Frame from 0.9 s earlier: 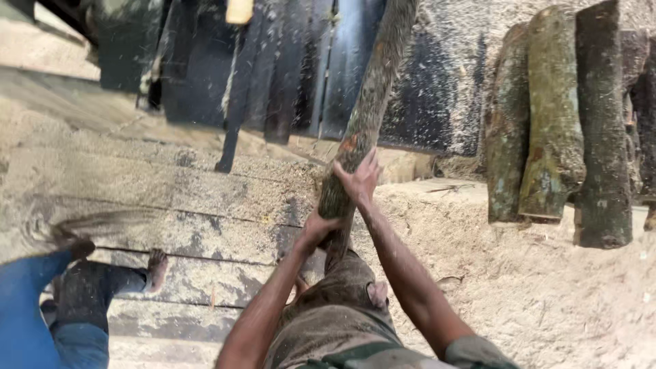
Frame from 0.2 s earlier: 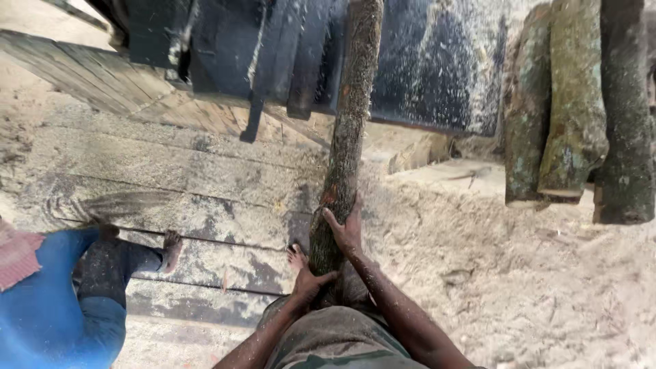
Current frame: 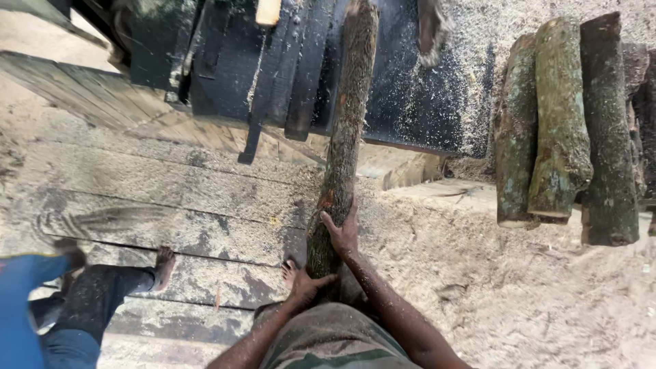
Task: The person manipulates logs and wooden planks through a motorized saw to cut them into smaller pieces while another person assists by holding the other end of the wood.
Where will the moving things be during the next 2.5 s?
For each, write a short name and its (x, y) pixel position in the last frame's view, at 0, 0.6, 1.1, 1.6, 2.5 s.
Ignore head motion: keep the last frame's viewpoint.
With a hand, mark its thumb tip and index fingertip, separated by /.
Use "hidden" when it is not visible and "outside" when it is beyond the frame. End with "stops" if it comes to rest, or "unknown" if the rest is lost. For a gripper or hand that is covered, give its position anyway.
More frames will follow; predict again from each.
long bark-covered log: (343, 144) (356, 71) (356, 26) (348, 13) hidden
black metal saw fence with long handle: (263, 87) (263, 87) (263, 87) (263, 87) (309, 117)
left hand: (334, 276)/(321, 260) (359, 188)/(328, 178) (362, 121)/(325, 112) (356, 45)/(322, 52) (295, 188)/(291, 197)
right hand: (323, 213)/(357, 195) (341, 125)/(372, 111) (343, 64)/(371, 52) (362, 52)/(362, 47) (349, 88)/(345, 87)

